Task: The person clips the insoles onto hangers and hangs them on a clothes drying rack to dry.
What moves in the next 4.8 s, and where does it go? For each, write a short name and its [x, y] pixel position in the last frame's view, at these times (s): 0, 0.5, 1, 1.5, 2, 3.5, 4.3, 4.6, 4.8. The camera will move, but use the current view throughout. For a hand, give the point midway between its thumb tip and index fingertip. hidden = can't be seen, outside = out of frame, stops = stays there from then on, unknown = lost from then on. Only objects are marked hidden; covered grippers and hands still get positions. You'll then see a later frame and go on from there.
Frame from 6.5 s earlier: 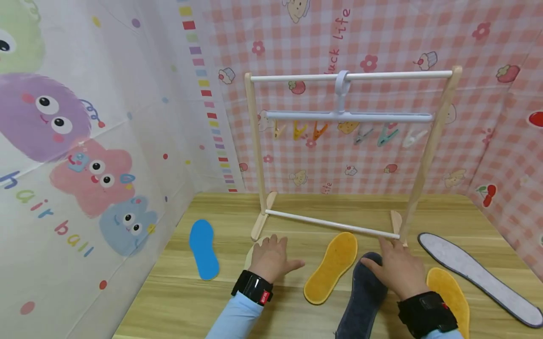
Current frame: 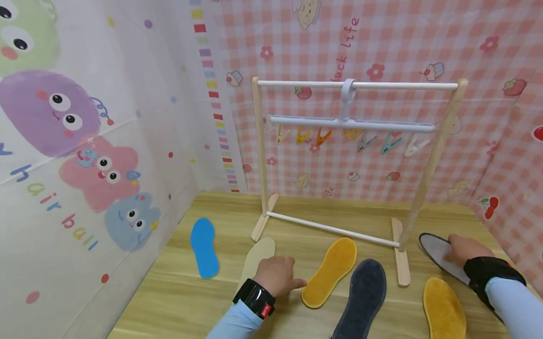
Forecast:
gray insole with dark edge: hidden hidden hidden [436, 247] [396, 243] [351, 248] stops
left hand: [295, 274] [296, 265] [293, 261] [292, 254] [292, 242] [281, 161] [285, 135] stops

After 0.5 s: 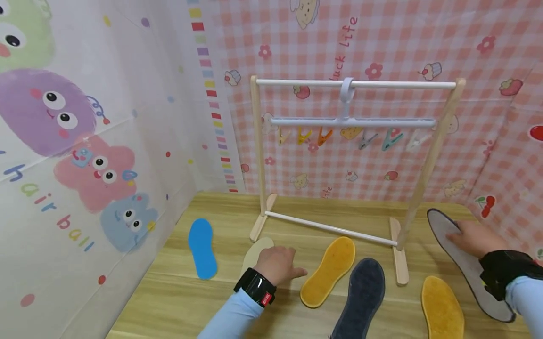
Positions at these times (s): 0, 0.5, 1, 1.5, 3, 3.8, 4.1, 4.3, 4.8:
gray insole with dark edge: hidden hidden [434, 246] [395, 242] [350, 248] stops
left hand: [295, 265] [292, 260] [291, 254] [290, 242] [279, 161] [283, 135] [283, 134] [284, 135] [287, 144]

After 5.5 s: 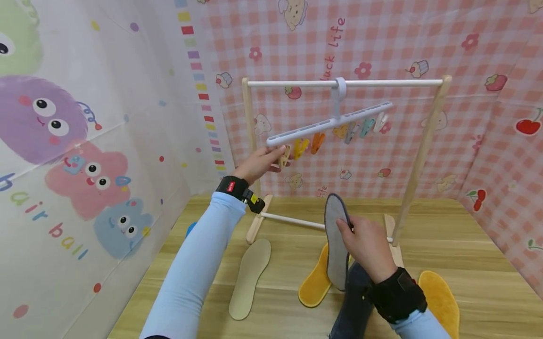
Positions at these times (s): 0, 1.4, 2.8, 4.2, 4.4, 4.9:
gray insole with dark edge: [337, 242] [310, 229] [299, 217] [289, 193] stops
left hand: [286, 150] [294, 154] [296, 156] [278, 162] [276, 167] [276, 181]
right hand: [336, 225] [309, 210] [300, 199] [303, 209] [308, 211] [321, 217]

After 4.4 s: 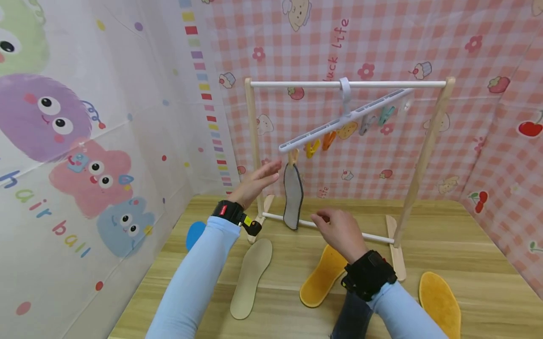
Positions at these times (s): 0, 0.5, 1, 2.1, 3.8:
left hand: [279, 168] [278, 181] [282, 195] [293, 230] [289, 271]
right hand: [310, 212] [323, 218] [340, 228] [368, 242] [439, 289]

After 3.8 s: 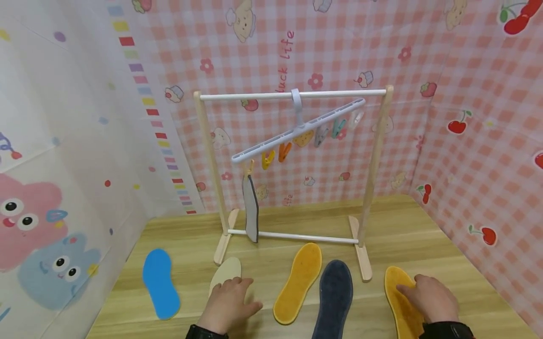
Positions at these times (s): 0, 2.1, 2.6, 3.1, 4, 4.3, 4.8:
yellow fleece insole: [406, 307] [398, 305] [398, 303] [397, 302] [388, 291] [380, 282] [369, 266]
left hand: [257, 288] [264, 300] stops
right hand: [398, 281] [395, 286] [394, 287] [395, 281] [381, 259] [377, 250] [371, 241]

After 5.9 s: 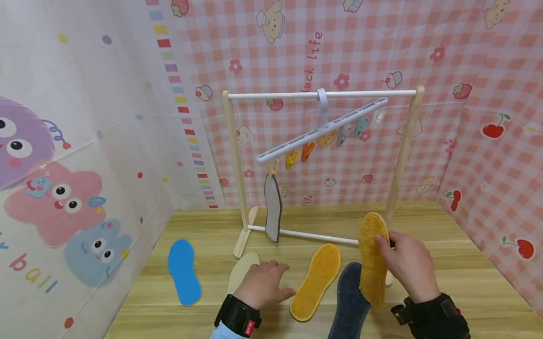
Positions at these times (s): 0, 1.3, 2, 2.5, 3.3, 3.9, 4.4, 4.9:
yellow fleece insole: [373, 259] [354, 253] [346, 250] [341, 248] [328, 242] [325, 238] [323, 234] [318, 231]
left hand: [290, 276] [286, 233] [303, 194] [300, 181] [288, 157] stops
right hand: [372, 236] [353, 232] [344, 229] [338, 226] [325, 222] [324, 220] [321, 215] [316, 214]

